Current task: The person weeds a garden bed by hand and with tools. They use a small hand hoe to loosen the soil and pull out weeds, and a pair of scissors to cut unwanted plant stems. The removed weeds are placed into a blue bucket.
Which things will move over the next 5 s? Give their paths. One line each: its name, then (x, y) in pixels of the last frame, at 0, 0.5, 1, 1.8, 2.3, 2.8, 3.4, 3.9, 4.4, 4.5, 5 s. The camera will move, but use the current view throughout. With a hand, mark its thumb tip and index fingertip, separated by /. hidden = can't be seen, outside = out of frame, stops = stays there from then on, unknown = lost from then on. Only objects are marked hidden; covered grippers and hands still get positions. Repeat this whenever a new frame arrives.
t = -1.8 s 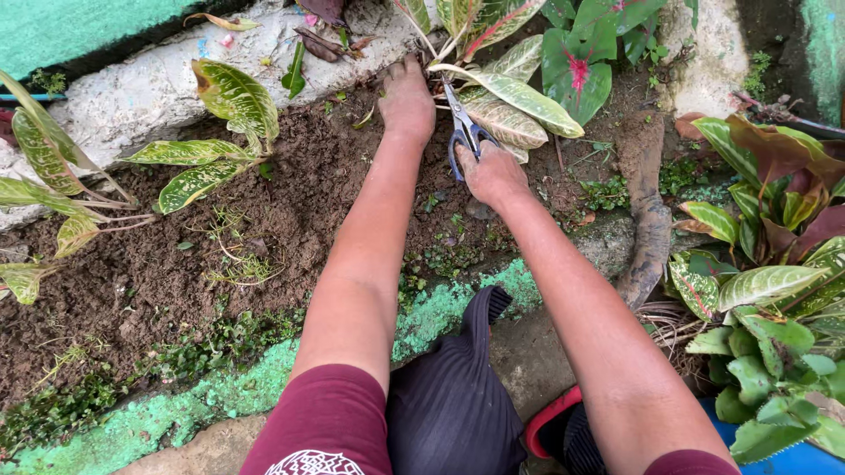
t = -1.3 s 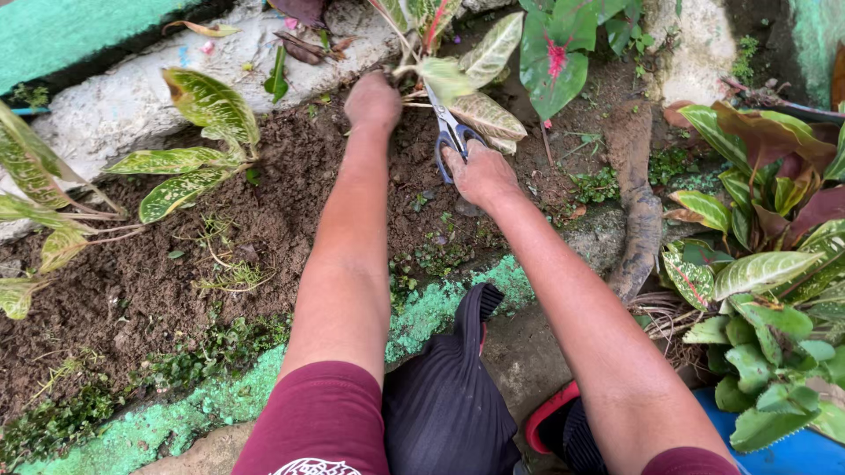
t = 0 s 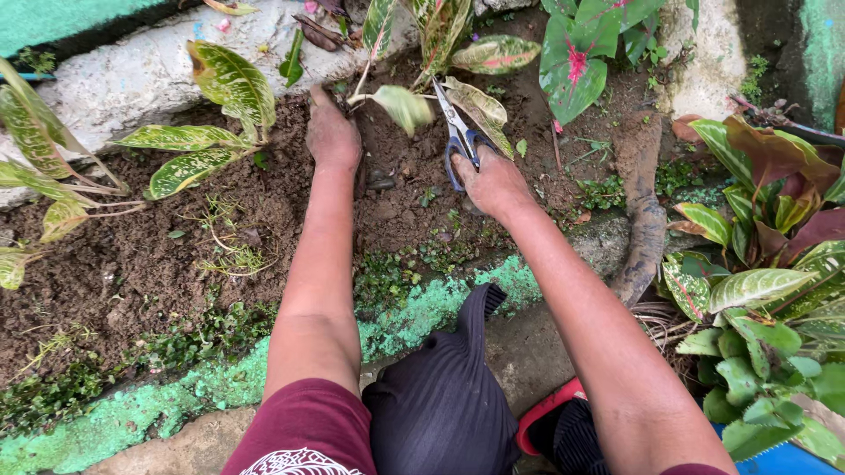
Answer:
blue-handled scissors: (456, 124) (441, 159) (454, 167) (473, 203) (507, 228) outside outside outside outside outside outside
small plant with speckled leaves and bare stem: (370, 90) (302, 66) (351, 66) (359, 109) (395, 109) (808, 94) outside outside stops
left hand: (351, 119)/(329, 99) (339, 85)/(336, 77) (327, 81)/(326, 44) (360, 146)/(354, 125) (412, 167)/(401, 153) (775, 238)/(777, 206) outside outside outside outside outside
right hand: (456, 157)/(478, 159) (442, 183)/(462, 188) (454, 194)/(474, 196) (471, 235)/(491, 238) (504, 268)/(524, 258) outside outside outside outside outside outside

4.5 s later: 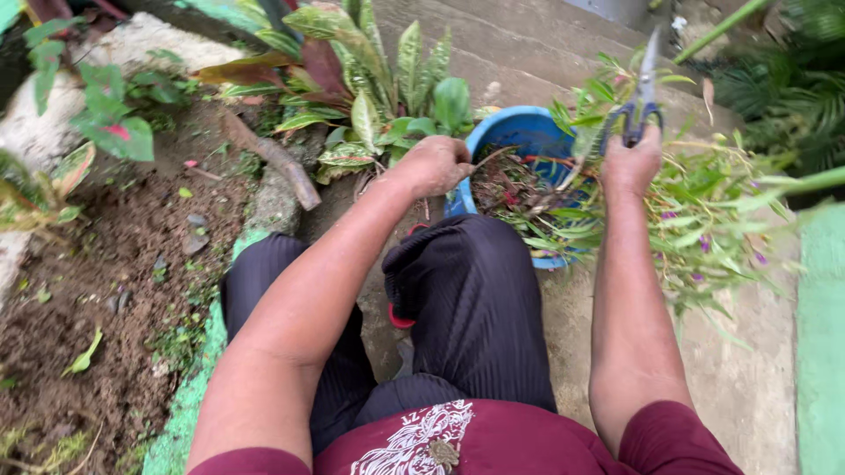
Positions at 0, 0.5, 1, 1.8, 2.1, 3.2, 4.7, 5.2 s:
blue-handled scissors: (643, 95) (643, 100) (596, 100) (264, 165) (285, 214) (214, 208) (26, 225) (26, 225)
muddy hand hoe: (271, 154) (271, 154) (271, 154) (271, 154) (271, 154) (271, 154) (184, 150) (175, 139)
left hand: (470, 171)/(465, 165) (481, 163)/(476, 138) (483, 146)/(477, 139) (259, 122)/(257, 107) (261, 114)/(252, 116) (274, 113)/(279, 112) (163, 243)/(104, 255) (102, 209)/(93, 214)
right hand: (616, 134)/(633, 132) (634, 145)/(651, 128) (626, 100)/(636, 97) (314, 191)/(333, 198) (319, 239)/(332, 227) (276, 259)/(292, 247) (211, 165)/(223, 158) (218, 157)/(226, 139)

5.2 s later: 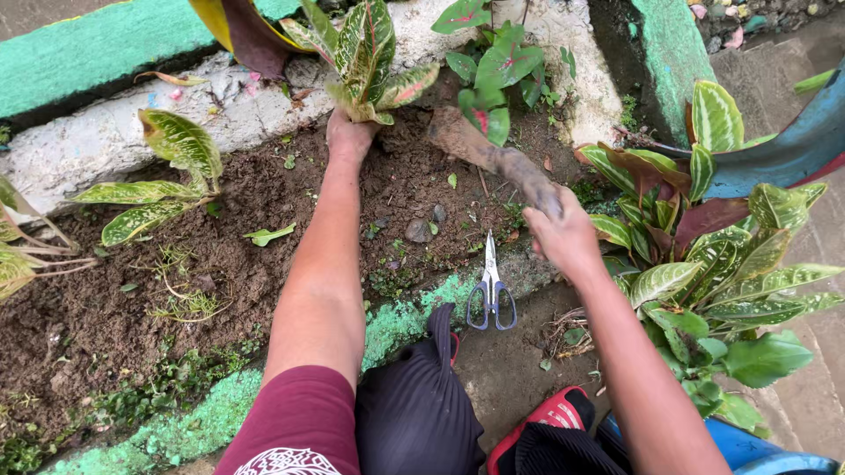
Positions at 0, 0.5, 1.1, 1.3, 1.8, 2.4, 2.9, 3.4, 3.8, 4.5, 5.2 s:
muddy hand hoe: (508, 162) (454, 173) (432, 198) (412, 225) (335, 246) (337, 244) (331, 225) (390, 232) (407, 244) (444, 251) (409, 298)
left hand: (374, 122)/(361, 114) (354, 129)/(340, 118) (345, 127)/(342, 126) (324, 170)/(287, 145) (313, 212)/(281, 181) (287, 195)/(265, 174) (311, 178)/(295, 159) (356, 178)/(319, 163) (352, 192)/(321, 165) (382, 240)/(380, 217) (348, 266)/(325, 216)
right hand: (526, 212)/(541, 193) (472, 220)/(490, 190) (455, 233)/(465, 213) (457, 280)/(470, 233) (401, 264)/(365, 230) (403, 297)/(396, 238) (363, 263)/(370, 217) (404, 253)/(410, 257) (417, 276)/(429, 256) (458, 273)/(469, 260) (461, 297)/(436, 299)

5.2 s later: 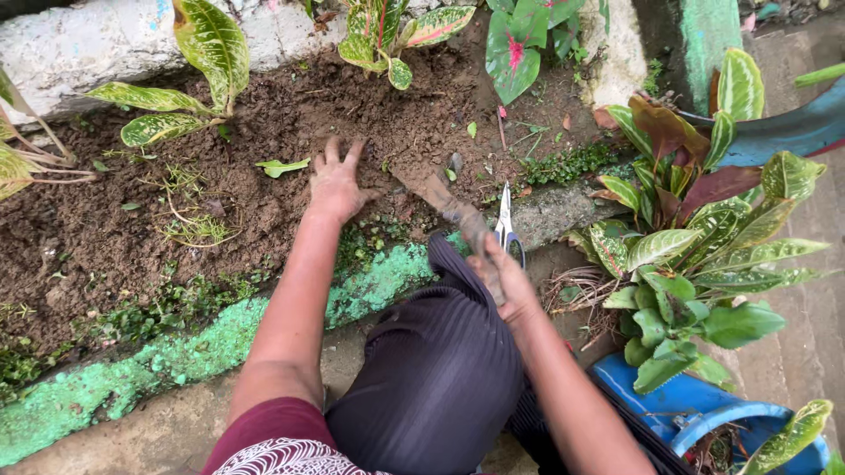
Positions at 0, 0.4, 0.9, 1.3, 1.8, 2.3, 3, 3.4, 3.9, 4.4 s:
muddy hand hoe: (459, 215) (524, 190) (540, 217) (546, 203) (488, 127) (474, 104) (522, 126) (608, 142) (600, 152) (590, 155)
left hand: (378, 194)/(360, 140) (406, 195)/(401, 160) (433, 194)/(439, 177) (449, 178)/(464, 163) (415, 170)/(405, 148) (423, 173)/(409, 150) (426, 175)/(407, 143) (428, 173)/(408, 143) (420, 168)/(402, 137) (456, 124)/(443, 121)
right hand: (493, 231)/(465, 233) (536, 235)/(539, 225) (559, 260)/(560, 244) (580, 250)/(571, 246) (488, 183)/(515, 148) (474, 153)/(504, 112) (530, 175)/(544, 119) (600, 185)/(600, 184) (596, 175)/(595, 172) (583, 177)/(578, 177)

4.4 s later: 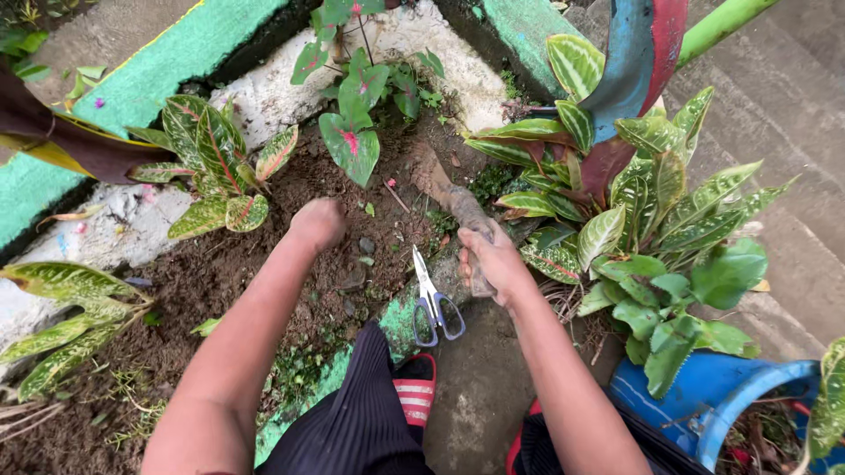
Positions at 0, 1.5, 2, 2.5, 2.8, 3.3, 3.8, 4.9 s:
muddy hand hoe: (458, 202) (473, 166) (461, 142) (455, 132) (434, 123) (440, 183) (417, 188) (418, 189)
small tuft of green weeds: hidden (404, 146) (404, 146) (404, 146) (404, 146) hidden hidden (344, 168)
left hand: (349, 222)/(339, 223) (401, 172)/(402, 172) (401, 171)/(400, 169) (396, 175)/(399, 165) (390, 178)/(394, 166) (337, 127)/(340, 125) (321, 142)/(323, 135) (341, 180)/(336, 165)
right hand: (459, 228)/(464, 222) (470, 195)/(478, 189) (462, 160)/(466, 170) (453, 158)/(465, 159) (444, 157)/(467, 120) (446, 218)/(462, 196) (425, 230)/(437, 206) (416, 214)/(432, 171)

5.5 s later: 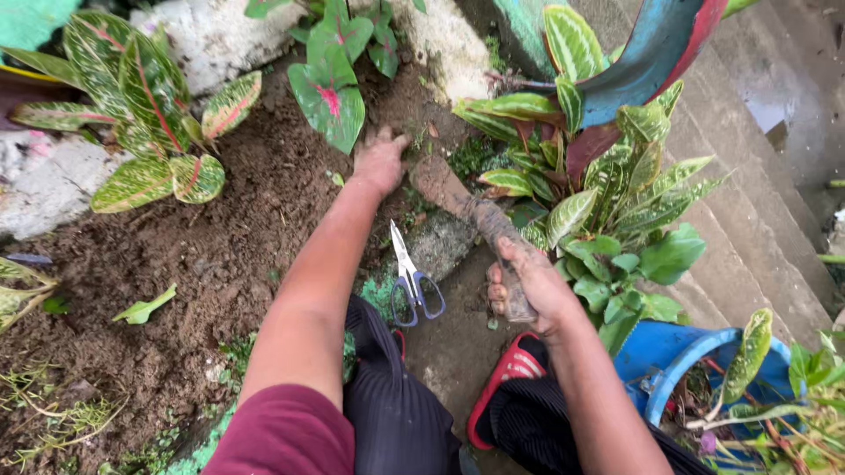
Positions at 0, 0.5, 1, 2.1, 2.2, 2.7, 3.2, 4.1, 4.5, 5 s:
muddy hand hoe: (486, 218) (457, 214) (451, 205) (468, 178) (490, 182) (502, 177) (456, 194) (454, 226) (551, 275) outside
small tuft of green weeds: (412, 140) (407, 129) (399, 128) (411, 113) (421, 113) (359, 156) (354, 186) (361, 160) (391, 148) (728, 373)
left hand: (404, 160)/(408, 133) (392, 138)/(400, 133) (385, 130)/(390, 121) (401, 129)/(406, 104) (399, 127)/(418, 99) (347, 133)/(346, 131) (355, 194)/(343, 183) (363, 170)/(355, 160) (407, 172)/(411, 163) (760, 394)/(737, 351)
right hand: (503, 240)/(503, 251) (464, 250)/(467, 241) (454, 234)/(461, 217) (472, 204)/(479, 194) (491, 216)/(493, 216) (537, 219)/(531, 224) (480, 230)/(474, 217) (454, 258)/(470, 226) (560, 324)/(574, 261) outside

